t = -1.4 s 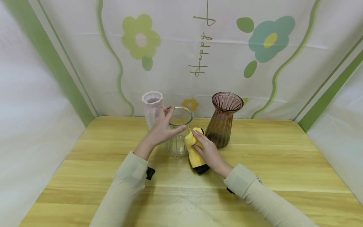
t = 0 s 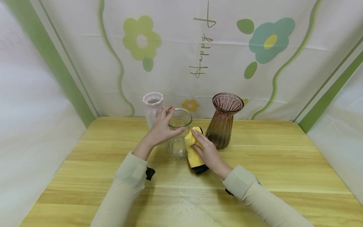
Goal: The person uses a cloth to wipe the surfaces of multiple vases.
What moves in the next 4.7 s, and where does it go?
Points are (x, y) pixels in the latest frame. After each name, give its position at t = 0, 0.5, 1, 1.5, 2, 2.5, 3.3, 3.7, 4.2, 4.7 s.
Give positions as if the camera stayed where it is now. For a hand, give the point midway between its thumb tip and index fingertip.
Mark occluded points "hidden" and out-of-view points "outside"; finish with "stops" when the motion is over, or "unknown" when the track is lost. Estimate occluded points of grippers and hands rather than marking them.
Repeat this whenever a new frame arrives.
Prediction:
yellow cleaning cloth with black edge: (195, 150) (196, 150) (193, 145) (196, 152) (195, 145) (195, 148) (194, 143) (196, 149) (195, 143) (197, 149)
right hand: (191, 139) (192, 138) (190, 133) (192, 140) (192, 133) (192, 136) (192, 130) (193, 136) (193, 130) (194, 137)

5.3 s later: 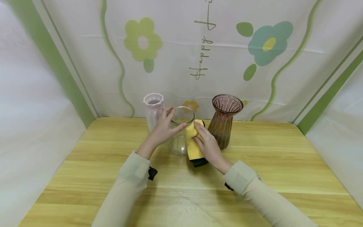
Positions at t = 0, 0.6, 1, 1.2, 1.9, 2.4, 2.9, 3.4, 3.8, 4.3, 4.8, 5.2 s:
yellow cleaning cloth with black edge: (195, 144) (197, 151) (196, 145) (195, 142) (197, 149) (195, 142) (195, 144) (196, 151) (197, 150) (209, 152) (226, 157) (238, 154)
left hand: (179, 115) (181, 114) (180, 114) (180, 114) (180, 113) (180, 114) (180, 112) (180, 112) (180, 111) (183, 111) (198, 107) (205, 108)
right hand: (193, 131) (194, 138) (194, 132) (194, 130) (194, 137) (193, 129) (192, 133) (193, 138) (194, 138) (207, 139) (227, 143) (242, 138)

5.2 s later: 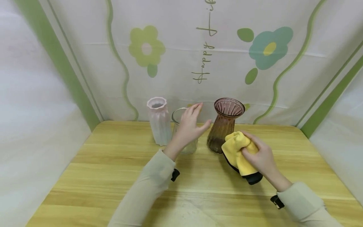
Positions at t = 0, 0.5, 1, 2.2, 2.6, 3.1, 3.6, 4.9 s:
yellow cleaning cloth with black edge: (240, 156) (255, 144) (252, 139) (246, 140) (244, 137) (239, 142) (234, 144) (237, 155)
ribbed purple-brown glass vase: (225, 125) (225, 125) (224, 126) (225, 126) (225, 129) (223, 132) stops
left hand: (207, 111) (218, 108) (224, 106) (228, 107) (228, 110) stops
right hand: (244, 141) (260, 129) (259, 126) (252, 127) (251, 126) (243, 129) (238, 131) (235, 145)

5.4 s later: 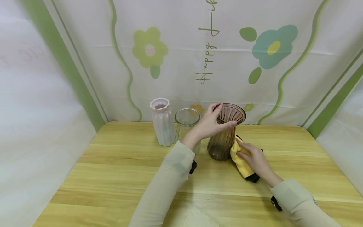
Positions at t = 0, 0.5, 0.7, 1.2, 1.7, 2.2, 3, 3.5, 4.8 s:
yellow cleaning cloth with black edge: (243, 160) (240, 150) (240, 146) (238, 146) (241, 157) (241, 159) (238, 147) (240, 159) (239, 157)
right hand: (238, 147) (240, 137) (242, 131) (239, 134) (237, 147) (238, 148) (238, 132) (237, 148) (237, 147)

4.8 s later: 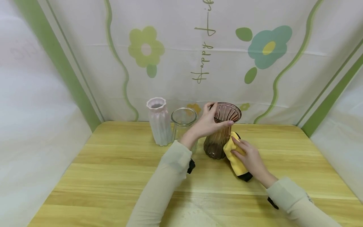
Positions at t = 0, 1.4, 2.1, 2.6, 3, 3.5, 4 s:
yellow cleaning cloth with black edge: (235, 156) (236, 157) (235, 146) (236, 157) (235, 156) (235, 146) (237, 157)
right hand: (233, 146) (234, 146) (235, 134) (234, 146) (234, 144) (236, 134) (235, 147)

